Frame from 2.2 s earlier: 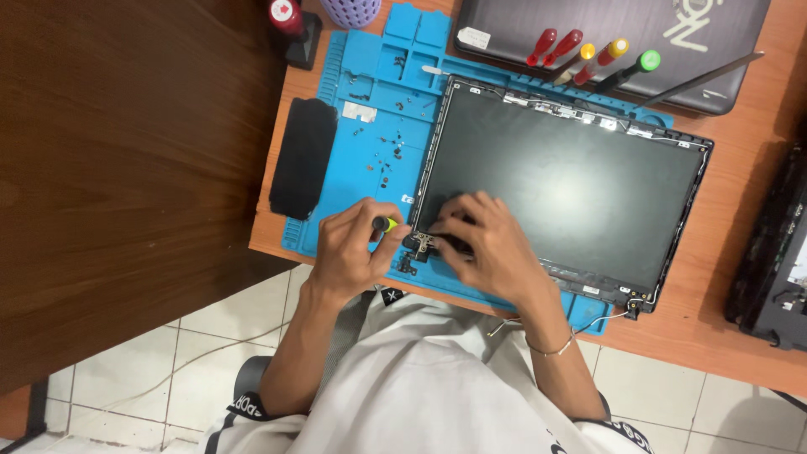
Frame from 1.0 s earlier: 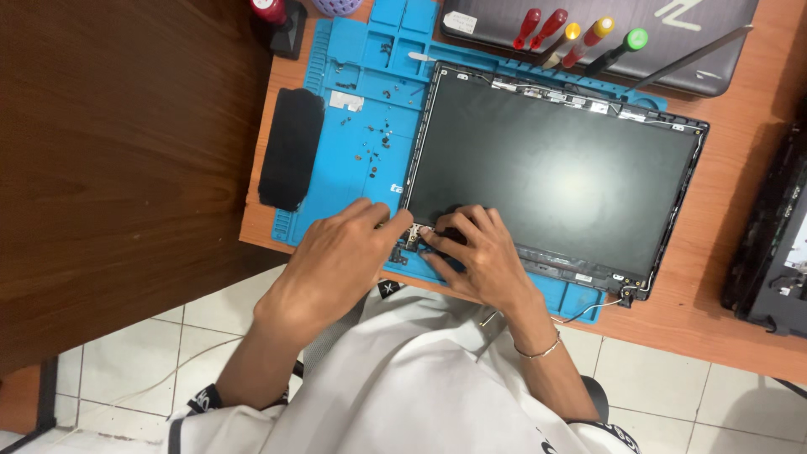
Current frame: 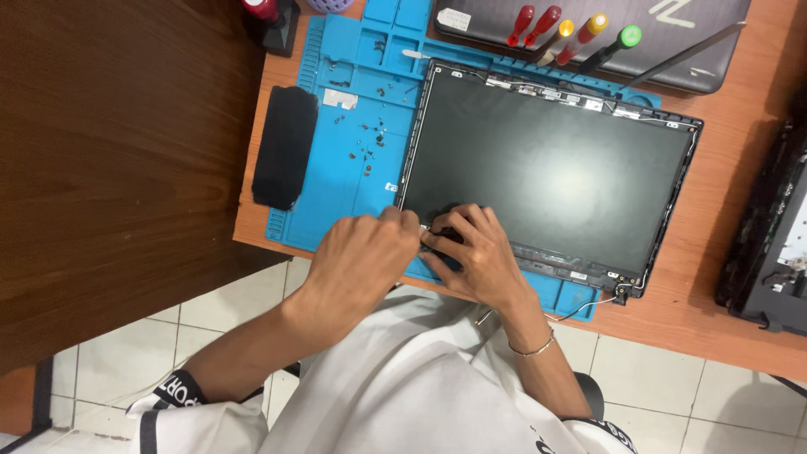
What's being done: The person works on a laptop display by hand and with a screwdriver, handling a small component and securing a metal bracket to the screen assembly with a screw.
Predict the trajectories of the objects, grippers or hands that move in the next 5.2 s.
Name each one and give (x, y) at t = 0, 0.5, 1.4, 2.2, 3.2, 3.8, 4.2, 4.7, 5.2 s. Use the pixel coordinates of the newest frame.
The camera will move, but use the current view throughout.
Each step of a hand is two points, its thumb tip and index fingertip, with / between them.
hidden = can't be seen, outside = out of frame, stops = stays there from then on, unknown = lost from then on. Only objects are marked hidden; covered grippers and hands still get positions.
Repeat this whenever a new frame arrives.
left hand: (403, 237)/(390, 238) (389, 234)/(392, 230) (387, 228)/(387, 220) (396, 234)/(394, 234) (393, 238)/(392, 240) (394, 236)/(379, 240) (378, 239)/(379, 242) (404, 236)/(381, 245) (380, 250)/(385, 242)

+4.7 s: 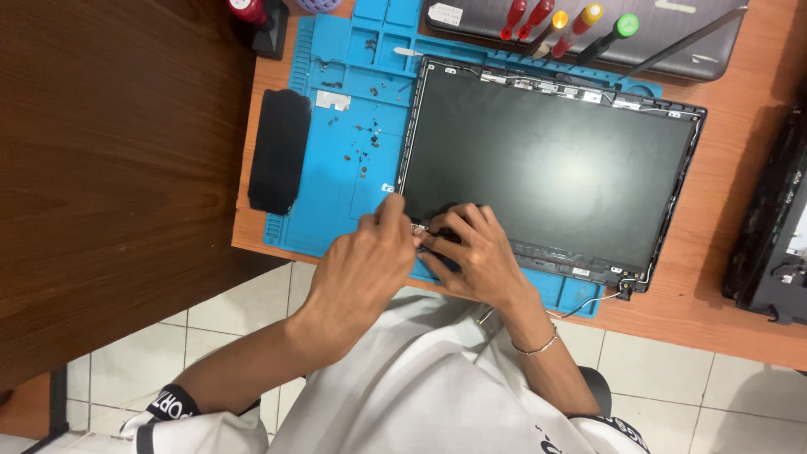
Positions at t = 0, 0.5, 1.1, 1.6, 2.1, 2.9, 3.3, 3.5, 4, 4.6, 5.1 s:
lime-green precision screwdriver: hidden hidden (309, 189) (302, 184) (304, 193) (300, 194) (306, 196) (309, 196) (316, 199) (373, 234) (392, 235)
small dark screw: (347, 158) (347, 158) (347, 158) (342, 158) (354, 164) (349, 164) (355, 170) (357, 171) (364, 175) hidden hidden
left hand: (399, 235)/(376, 245) (376, 250)/(380, 242) (300, 198)/(296, 192) (293, 196)/(291, 190) (294, 201)/(293, 197) (291, 203)/(291, 200) (295, 204)/(295, 202) (299, 206)/(295, 201) (307, 212)/(303, 202) (366, 246)/(355, 245) (385, 241)/(372, 245)
right hand: (425, 256)/(425, 242) (419, 262)/(423, 238) (390, 208)/(388, 184) (376, 194)/(371, 163) (358, 178)/(358, 160) (356, 177)/(344, 158) (359, 179)/(354, 166) (361, 180)/(356, 167) (367, 183)/(364, 172) (421, 227)/(415, 216) (429, 245)/(425, 234)

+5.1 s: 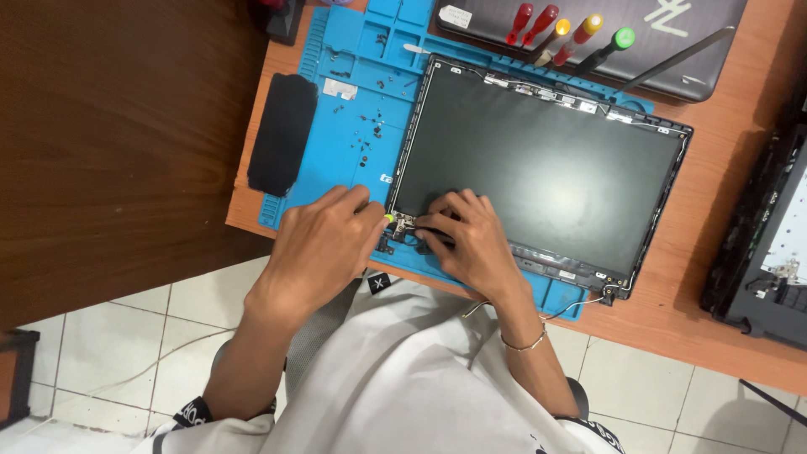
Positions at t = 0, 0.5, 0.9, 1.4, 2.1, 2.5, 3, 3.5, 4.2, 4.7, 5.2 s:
left hand: (380, 223)/(366, 226) (376, 231)/(380, 231) (396, 230)/(399, 223) (392, 230)/(395, 223) (411, 225)/(385, 226) (392, 227)/(383, 224) (384, 234)/(388, 229) (393, 227)/(378, 228) (394, 230)/(397, 231) (391, 232)/(392, 233) (388, 231)/(386, 234)
right hand: (422, 235)/(419, 223) (430, 243)/(416, 228) (433, 246)/(426, 237) (431, 245)/(427, 238) (428, 244)/(427, 238) (425, 240)/(418, 228) (429, 243)/(422, 233) (427, 241)/(420, 229) (432, 244)/(428, 237) (432, 245)/(429, 240) (430, 245)/(422, 234)

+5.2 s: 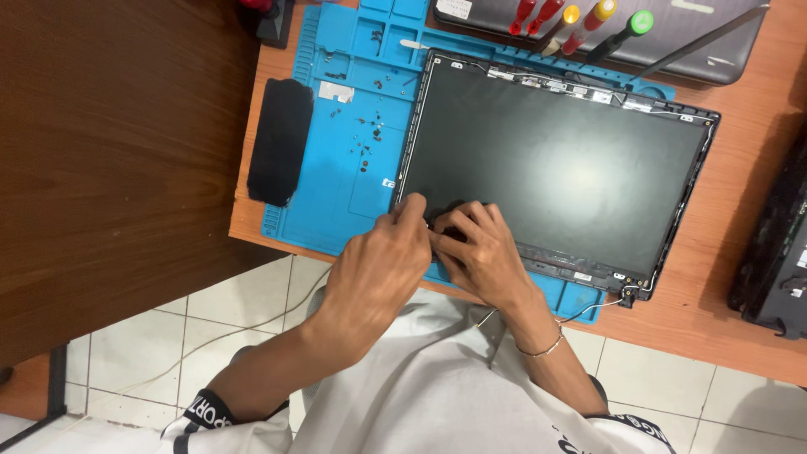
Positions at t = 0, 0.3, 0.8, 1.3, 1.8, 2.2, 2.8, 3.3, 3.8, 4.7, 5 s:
lime-green precision screwdriver: hidden hidden hidden hidden hidden hidden hidden hidden (324, 197) (339, 193) (346, 200)
small dark screw: (363, 169) (363, 169) (363, 169) (363, 169) (363, 169) (363, 169) (363, 169) (363, 169) (363, 169) (383, 179) (390, 186)
left hand: (393, 238)/(390, 243) (413, 229)/(388, 242) (387, 237)/(386, 241) (368, 241)/(367, 235) (371, 239)/(374, 230) (382, 243)/(382, 238) (386, 237)/(387, 238) (373, 244)/(375, 234) (319, 208)/(304, 210) (330, 204)/(313, 208) (338, 208)/(320, 216)
right hand: (438, 249)/(428, 239) (436, 247)/(428, 239) (437, 250)/(422, 234) (437, 247)/(418, 229) (435, 247)/(417, 231) (435, 249)/(417, 231) (436, 248)/(424, 237) (436, 248)/(420, 231) (418, 215)/(414, 200) (394, 198)/(390, 169) (395, 200)/(395, 185)

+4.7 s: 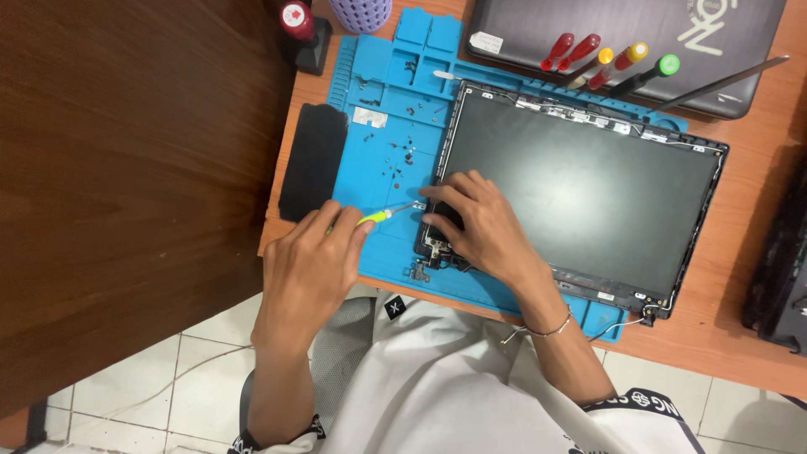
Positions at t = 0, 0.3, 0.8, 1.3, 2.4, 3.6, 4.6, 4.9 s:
lime-green precision screwdriver: (378, 217) (386, 224) (389, 231) (396, 236) (424, 261) (425, 258) hidden hidden
small dark screw: (417, 203) (421, 210) (425, 217) (430, 224) hidden hidden hidden hidden
left hand: (369, 227)/(351, 230) (378, 232)/(359, 239) (382, 239)/(363, 244) (391, 246)/(377, 242) (419, 266)/(403, 271) (405, 272)/(406, 264) (408, 277)/(413, 266) (431, 274)/(415, 262)
right hand: (426, 221)/(423, 194) (427, 223)/(427, 209) (428, 224)/(432, 214) (434, 230)/(432, 217) (446, 280)/(444, 258) (462, 275)/(453, 263) (462, 281)/(450, 271) (453, 273)/(449, 264)

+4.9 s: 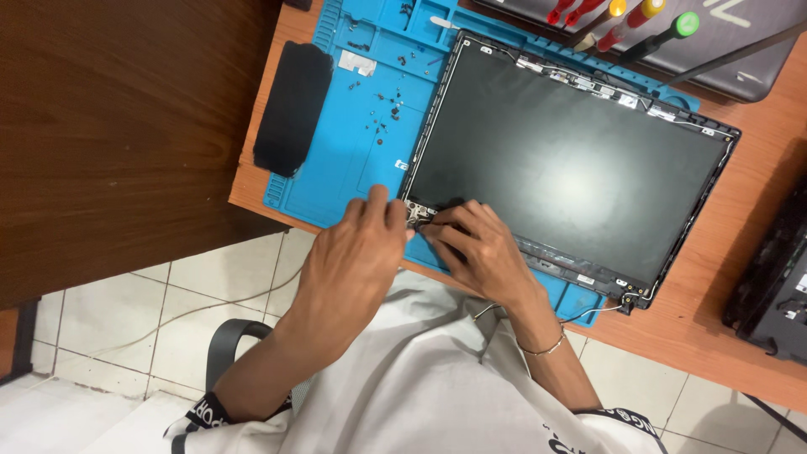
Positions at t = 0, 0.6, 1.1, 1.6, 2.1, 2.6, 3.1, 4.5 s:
left hand: (403, 237)/(388, 223) (394, 245)/(397, 232) (380, 243)/(390, 225) (388, 244)/(393, 233) (414, 236)/(384, 235) (408, 239)/(385, 238) (388, 237)/(388, 238) (390, 235)/(400, 226)

